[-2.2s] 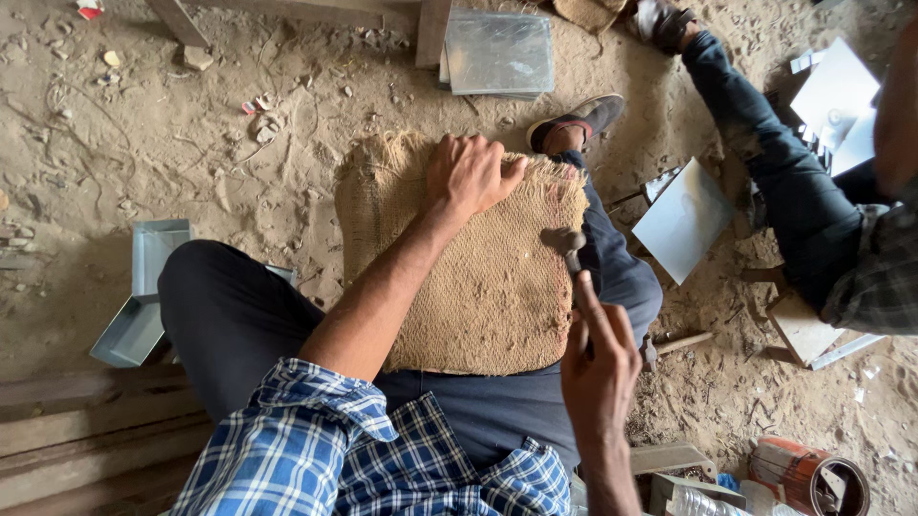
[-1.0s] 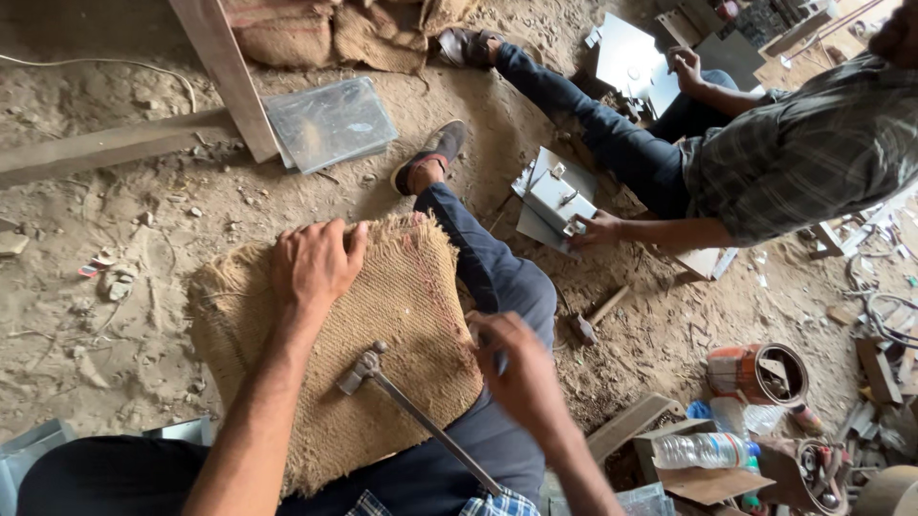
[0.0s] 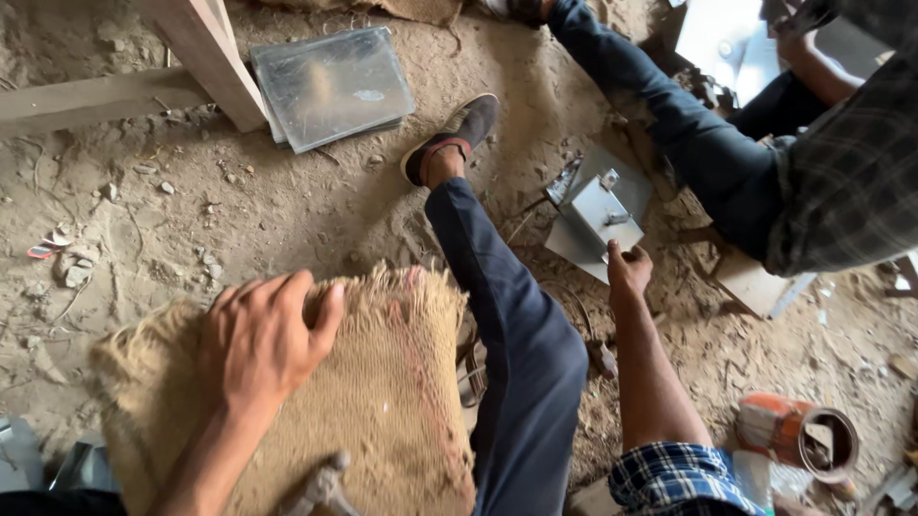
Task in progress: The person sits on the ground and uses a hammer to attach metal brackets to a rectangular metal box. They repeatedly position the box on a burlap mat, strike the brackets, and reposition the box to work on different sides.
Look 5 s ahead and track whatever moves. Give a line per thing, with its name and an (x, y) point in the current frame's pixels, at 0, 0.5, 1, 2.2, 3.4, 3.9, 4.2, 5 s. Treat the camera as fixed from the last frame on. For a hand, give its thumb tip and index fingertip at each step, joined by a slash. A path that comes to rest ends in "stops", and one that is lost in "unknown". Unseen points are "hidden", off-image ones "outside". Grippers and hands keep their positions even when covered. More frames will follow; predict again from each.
small ball-peen hammer with metal handle: (330, 494) (330, 494) (330, 494) (330, 494) (315, 430) (347, 421) (322, 433) (394, 405)
rectangular metal box with brackets: (604, 215) (580, 178) (651, 194) outside outside outside outside outside
left hand: (332, 290)/(306, 313) (334, 286)/(307, 301) (332, 285)/(310, 293) outside outside outside outside outside
right hand: (610, 239)/(632, 245) (608, 218)/(614, 227) (655, 219)/(655, 226) outside/(372, 466) outside/(295, 498) outside outside/(307, 503) outside/(385, 456)

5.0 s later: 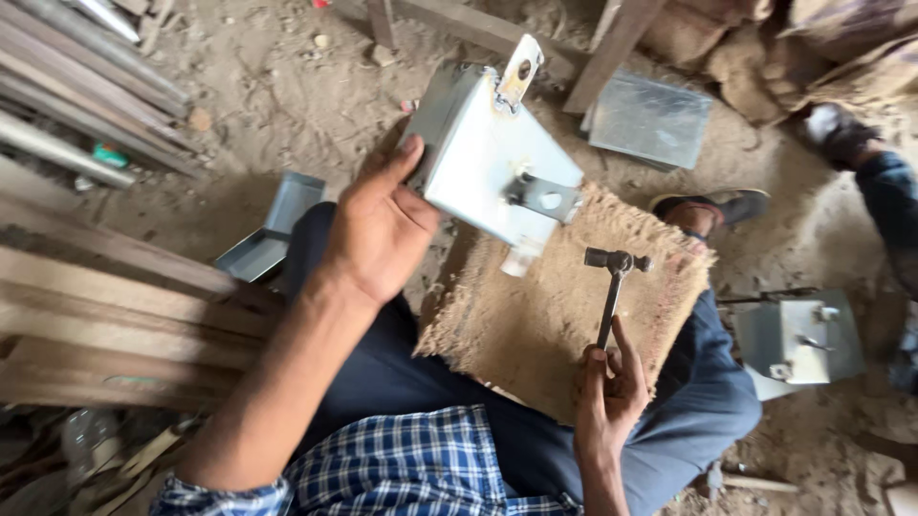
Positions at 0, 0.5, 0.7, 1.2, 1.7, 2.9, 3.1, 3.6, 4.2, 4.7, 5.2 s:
small ball-peen hammer with metal handle: (608, 312) (716, 408) (710, 399) (626, 362) (668, 344) (616, 333) (660, 327) (678, 336) (606, 326) (597, 323) (608, 314)
rectangular metal box with brackets: (495, 161) (554, 227) (538, 230) stops
left hand: (403, 158)/(415, 137) (492, 206)/(497, 172) (500, 218)/(485, 186) (493, 241)/(488, 207) (503, 252)/(479, 198) stops
right hand: (597, 355)/(621, 321) (686, 441)/(725, 417) (685, 441)/(719, 411) (633, 399)/(649, 374) (656, 397)/(676, 358) (626, 389)/(629, 352) (650, 394)/(663, 355) (649, 392)/(668, 351) (610, 385)/(611, 339) (617, 383)/(617, 342) (617, 377)/(618, 329)

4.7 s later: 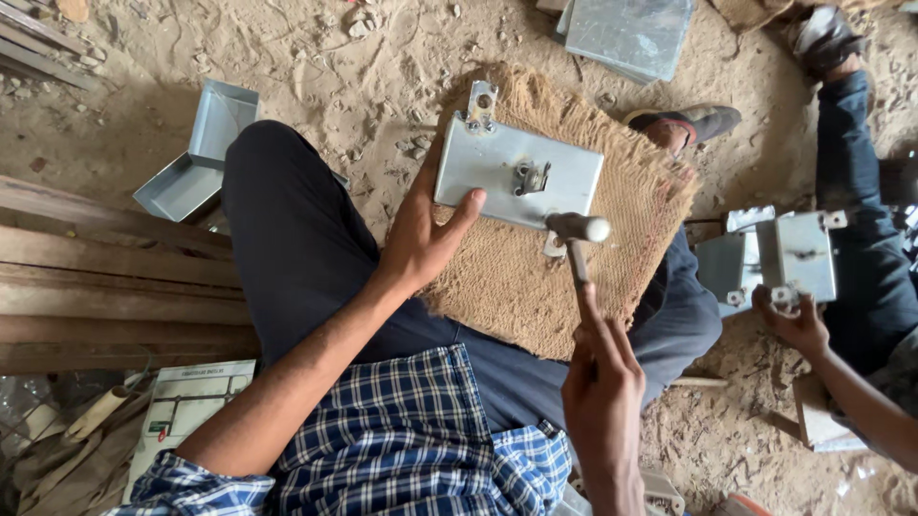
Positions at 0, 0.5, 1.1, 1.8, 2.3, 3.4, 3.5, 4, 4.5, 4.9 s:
small ball-peen hammer with metal handle: (579, 269) (592, 261) (617, 267) (649, 297) (654, 303) (654, 305) (665, 307) (755, 284) (720, 311) (735, 317)
rectangular metal box with brackets: (519, 176) (518, 172) (518, 168) (546, 173) (577, 90) (594, 192) (598, 188) (614, 177) (598, 221) (602, 234)
left hand: (481, 194)/(450, 128) (478, 191)/(454, 128) (477, 191)/(447, 127) (576, 192)/(540, 159) (552, 59)/(532, 71) (596, 204)/(595, 185) (600, 203)/(596, 185) (587, 197)/(603, 179) (577, 211)/(579, 208) (583, 255)/(598, 222)
right hand: (603, 335)/(605, 292) (605, 329)/(609, 279) (608, 333)/(610, 298) (630, 338)/(661, 303) (627, 345)/(658, 316) (628, 351)/(659, 317) (640, 351)/(673, 319) (726, 340)/(775, 299) (693, 367)/(734, 330) (710, 373)/(745, 338)

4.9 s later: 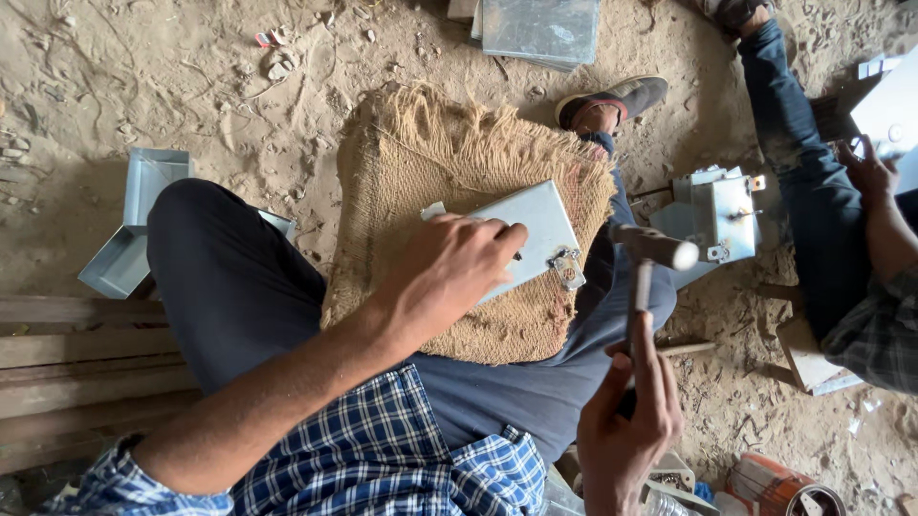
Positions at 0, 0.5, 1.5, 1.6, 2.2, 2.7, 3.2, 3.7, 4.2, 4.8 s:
small ball-peen hammer with metal handle: (641, 298) (650, 303) (586, 307) (586, 304) (654, 327) (692, 337) (659, 322) (656, 344) (640, 337) (637, 314)
rectangular metal box with brackets: (509, 241) (504, 239) (504, 240) (504, 240) (514, 236) (517, 230) (514, 227) (523, 212) (524, 234) (513, 201)
left hand: (497, 264)/(503, 230) (483, 253)/(506, 215) (493, 256)/(508, 224) (492, 257)/(508, 225) (491, 246)/(516, 218) (525, 248)/(519, 205) (522, 241)/(514, 210) (488, 183)/(493, 184) (489, 206)/(475, 177) (497, 225)/(501, 176)
right hand: (629, 357)/(652, 317) (638, 376)/(650, 338) (603, 372)/(610, 328) (603, 372)/(609, 332) (632, 384)/(660, 346) (660, 388)/(697, 353) (646, 373)/(668, 334) (638, 391)/(664, 349) (614, 374)/(620, 347) (630, 352)/(612, 327)

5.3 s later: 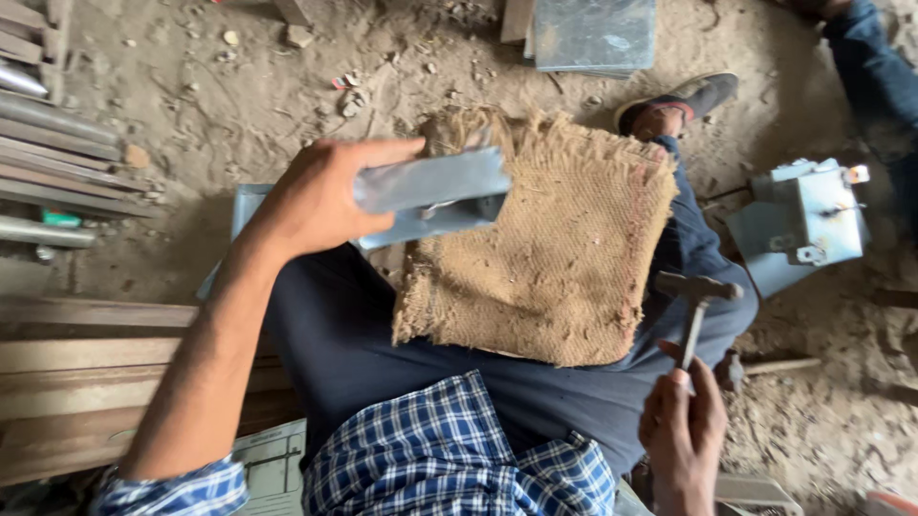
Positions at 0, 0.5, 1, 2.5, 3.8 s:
small ball-peen hammer with metal handle: (693, 333) (646, 294) (584, 244) (548, 253) (588, 271)
rectangular metal box with brackets: (427, 196) (449, 217) (437, 218) (443, 218) (464, 213)
left hand: (390, 217)/(413, 143) (465, 241)/(455, 174) (434, 225)/(440, 175) (441, 238)/(455, 179) (447, 231)/(464, 169)
right hand: (676, 372)/(660, 351) (639, 331)/(656, 286) (568, 284)/(576, 235) (564, 329)/(577, 267) (581, 318)/(598, 272)

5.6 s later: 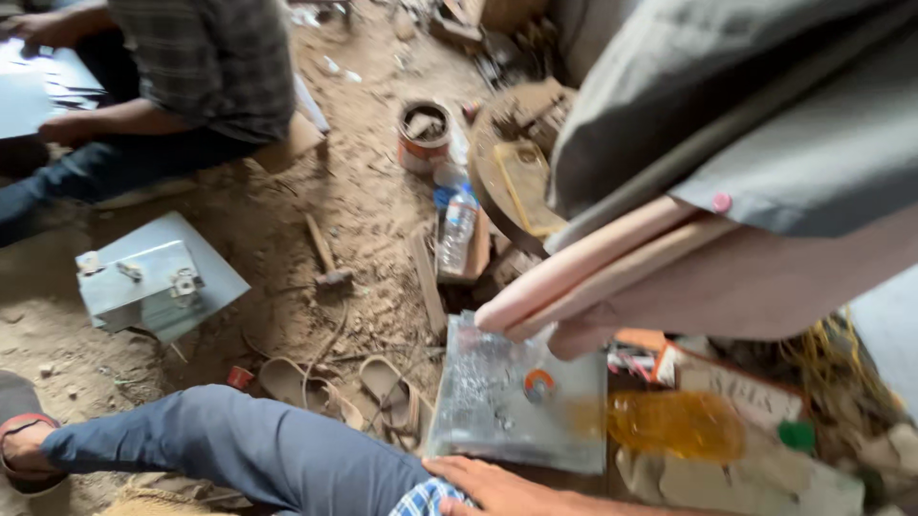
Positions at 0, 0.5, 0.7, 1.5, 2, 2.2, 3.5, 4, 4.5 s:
right hand: (440, 498)/(423, 450) (453, 487)/(437, 457) (459, 489)/(445, 460) outside outside outside outside outside outside

